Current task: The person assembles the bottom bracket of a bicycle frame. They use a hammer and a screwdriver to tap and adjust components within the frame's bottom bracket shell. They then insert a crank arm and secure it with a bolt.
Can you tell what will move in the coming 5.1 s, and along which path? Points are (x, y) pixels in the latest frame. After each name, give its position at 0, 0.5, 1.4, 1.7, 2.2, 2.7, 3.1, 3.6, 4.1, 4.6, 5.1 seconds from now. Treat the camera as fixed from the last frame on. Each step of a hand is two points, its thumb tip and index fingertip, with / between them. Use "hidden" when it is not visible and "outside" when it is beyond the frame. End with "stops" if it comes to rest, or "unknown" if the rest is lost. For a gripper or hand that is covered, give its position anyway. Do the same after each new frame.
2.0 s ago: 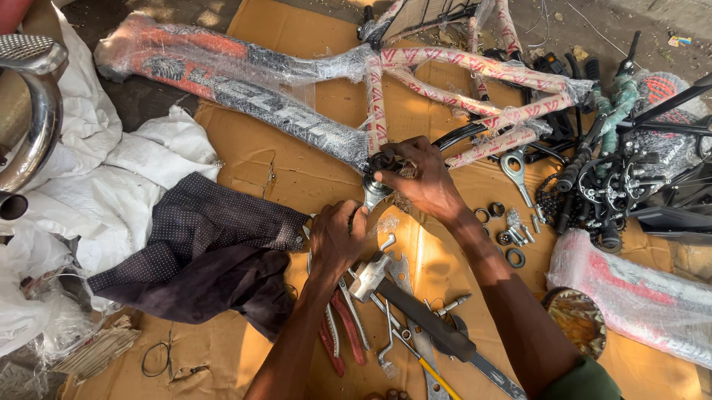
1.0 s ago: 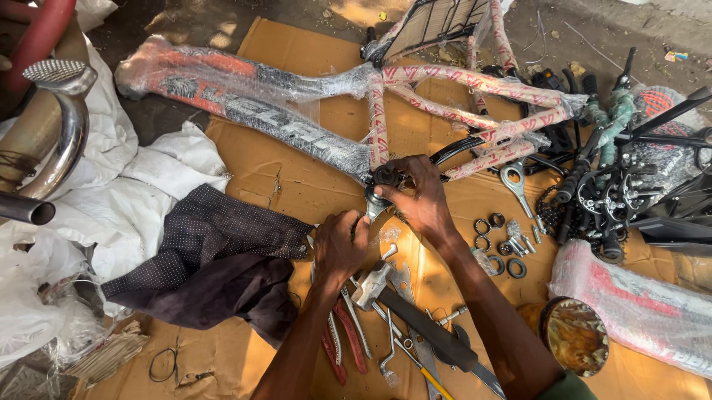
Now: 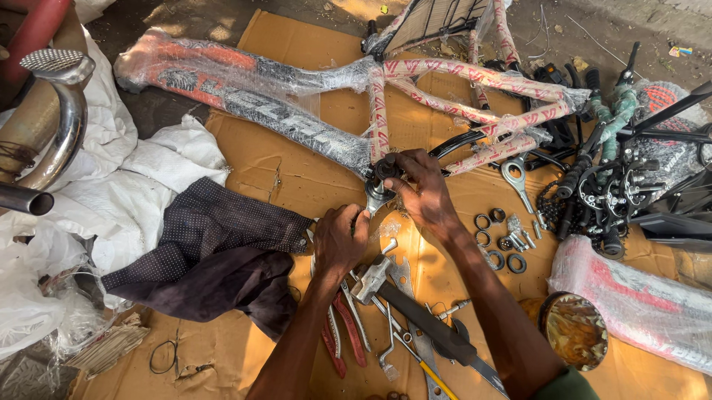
silver bottom bracket wrench: (374, 202) (374, 204) (375, 204) (375, 205) (374, 203) (374, 203) (375, 202) (376, 202) (378, 202) (386, 199) (389, 197)
black bottom bracket cup: (386, 170) (385, 172) (389, 171) (389, 171) (385, 171) (388, 171) (389, 169) (390, 168) (391, 169) (396, 166) (400, 164)
left hand: (365, 214)/(361, 219) (367, 213)/(361, 217) (366, 216)/(363, 219) (367, 215)/(362, 221) (365, 214)/(361, 218) (365, 215)/(362, 218) (367, 214)/(363, 218) (367, 214)/(364, 219) (369, 212)/(365, 216) (375, 209)/(372, 212) (379, 209)/(377, 215)
right hand: (383, 183)/(391, 159) (375, 190)/(403, 162) (376, 189)/(395, 164) (366, 192)/(399, 163) (378, 191)/(394, 154) (383, 188)/(389, 158) (383, 187)/(390, 160) (387, 189)/(390, 158) (381, 190)/(390, 142) (402, 175)/(383, 164) (399, 182)/(406, 161)

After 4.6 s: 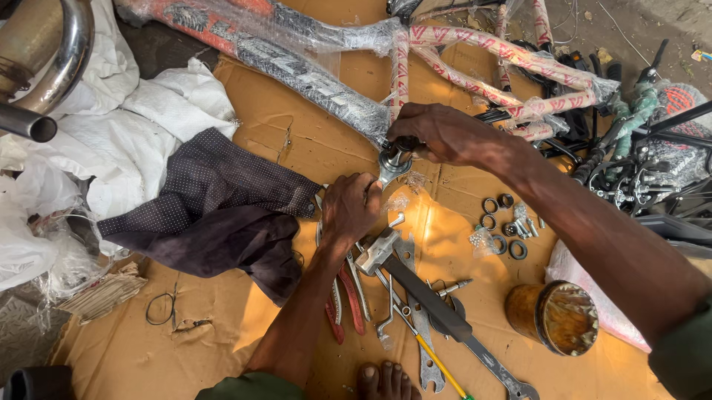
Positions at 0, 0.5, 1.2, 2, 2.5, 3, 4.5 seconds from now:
left hand: (375, 185)/(371, 187) (379, 185)/(376, 191) (378, 187)/(375, 188) (375, 181)/(373, 190) (369, 176)/(368, 185) (363, 175)/(360, 186) unknown
right hand: (407, 153)/(389, 140) (404, 159)/(413, 139) (415, 156)/(412, 133) (391, 166)/(415, 137) (394, 157)/(410, 118) (387, 147)/(400, 124) outside

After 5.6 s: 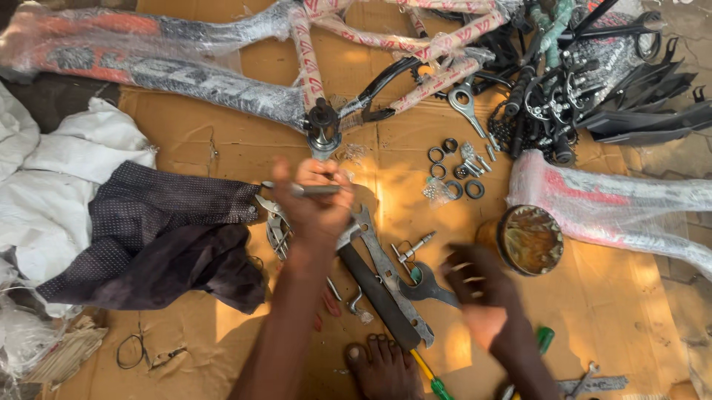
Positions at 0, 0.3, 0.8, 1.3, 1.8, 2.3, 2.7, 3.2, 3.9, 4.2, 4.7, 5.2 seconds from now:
hammer with black handle: (369, 280) (356, 267) (372, 264) (372, 258) (439, 272) (413, 271) (415, 275) (402, 268) (372, 226) (387, 288) (385, 277) (379, 243)
steel punch rod: (306, 190) (286, 174) (379, 168) (366, 160) (356, 164) (352, 164) (353, 177) (347, 170) (350, 170) (336, 173) (343, 170) (343, 166)
left hand: (282, 152)/(316, 157) (249, 141)/(271, 143) (376, 178)/(385, 153) (370, 168)/(371, 148) (358, 178)/(366, 159) (348, 170)/(355, 154) (347, 183)/(353, 166) (336, 174)/(346, 160) (336, 178)/(347, 163) (332, 174)/(341, 157) (335, 171)/(346, 159) (330, 168)/(347, 153)
right hand: (440, 272)/(445, 248) (359, 329)/(378, 277) (384, 295)/(382, 260) (385, 295)/(392, 262) (424, 300)/(425, 268) (405, 235)/(395, 236) (395, 263)/(409, 249) (394, 279)/(406, 269) (378, 242)/(387, 227) (370, 265)/(384, 247) (393, 270)/(396, 257) (395, 257)/(393, 244)

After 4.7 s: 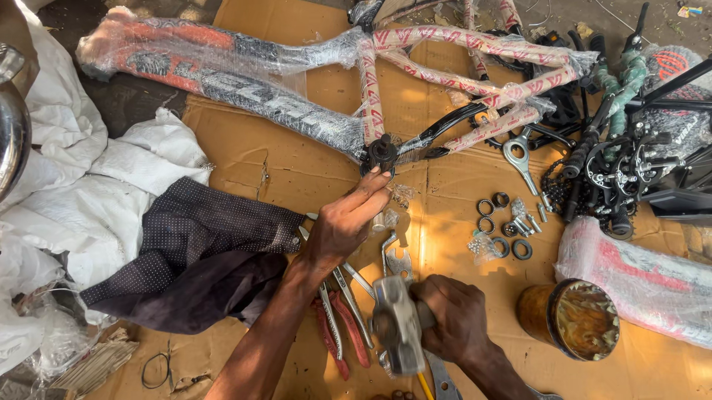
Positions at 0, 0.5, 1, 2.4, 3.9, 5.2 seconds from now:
plastic-wrapped orange and black bicycle frame: (369, 86) (369, 86) (369, 86) (367, 82) (358, 94) (384, 95)
silver bottom bracket wrench: hidden hidden hidden (363, 179) (369, 205) (369, 205)
hammer with black handle: (407, 320) (402, 280) (408, 323) (407, 311) (407, 302) (481, 235)
steel punch rod: (379, 202) (379, 198) (379, 201) (342, 185) (361, 118) (377, 110)
left hand: (370, 201)/(384, 192) (366, 198)/(386, 186) (366, 205)/(385, 189) (354, 185)/(355, 198) (372, 108)/(371, 113) (389, 119)/(386, 132)
right hand: (415, 312)/(420, 300) (416, 297)/(416, 283) (403, 304)/(416, 291) (402, 319)/(411, 313) (410, 315)/(415, 295) (459, 238)/(450, 220)

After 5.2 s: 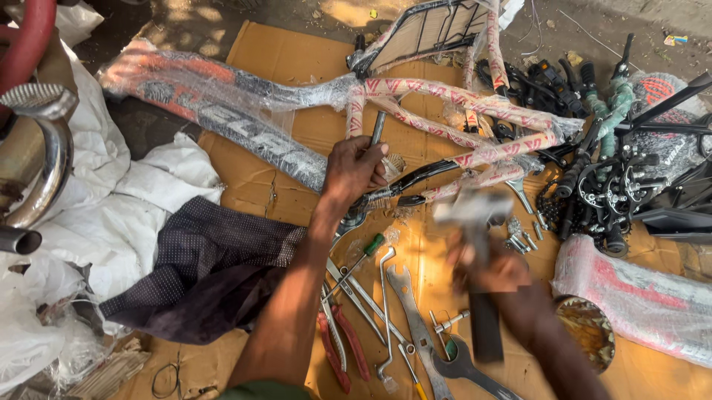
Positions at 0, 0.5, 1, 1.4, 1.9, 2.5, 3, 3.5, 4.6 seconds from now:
hammer with black handle: (479, 258) (479, 95) (484, 108) (505, 119) (526, 97) (499, 137) (507, 118) (481, 159) (434, 381)
steel punch rod: (375, 140) (397, 142) (399, 146) (401, 152) (401, 155) (401, 158) (391, 162) (390, 168) (331, 177)
left hand: (386, 148)/(385, 160) (410, 154)/(410, 164) (411, 160)/(412, 168) (410, 165)/(410, 175) (409, 167)/(405, 180) (407, 173)/(404, 186) (399, 179)/(398, 188) (402, 187)/(401, 195) (352, 174)/(358, 181)
right hand: (456, 261)/(448, 244) (451, 93)/(456, 84) (470, 129)/(469, 115) (484, 133)/(478, 125) (485, 108)/(493, 102) (474, 153)/(472, 141) (478, 130)/(485, 121) (468, 146)/(473, 134) (427, 387)/(436, 367)

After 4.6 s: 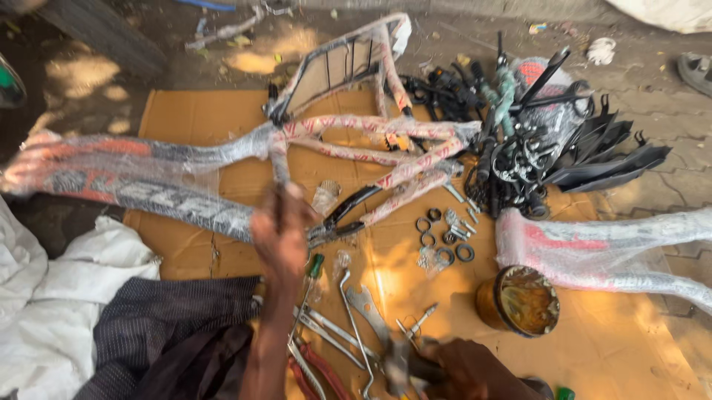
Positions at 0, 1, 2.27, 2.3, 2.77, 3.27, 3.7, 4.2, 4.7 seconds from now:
plastic-wrapped orange and black bicycle frame: (280, 169) (269, 162) (301, 163) (301, 164) (299, 206) (296, 220) (300, 219) (312, 185) (314, 150)
silver bottom bracket wrench: hidden (268, 246) (324, 252) (323, 253) (324, 303) (329, 298) (334, 294) (339, 290) (335, 233)
hammer with black handle: (428, 369) (452, 365) (493, 370) stops
steel punch rod: (278, 211) (419, 318) stops
black crank arm: hidden hidden hidden hidden hidden hidden (449, 94) (430, 158) (347, 228)
left hand: (300, 196)/(308, 202) (276, 243)/(275, 264) (329, 264)/(317, 252) (328, 267)/(316, 255) (326, 285)/(314, 272) (339, 293)/(324, 281) (351, 289)/(334, 279) (352, 291)/(333, 283) (318, 235)/(309, 211)
right hand: (423, 377)/(427, 355) (393, 348)/(399, 329) (488, 184)/(485, 198) (491, 164)/(491, 176) (448, 103)/(442, 104) (439, 133)/(436, 123) (454, 103)/(463, 102) (436, 175)/(428, 167) (346, 236)/(342, 240)

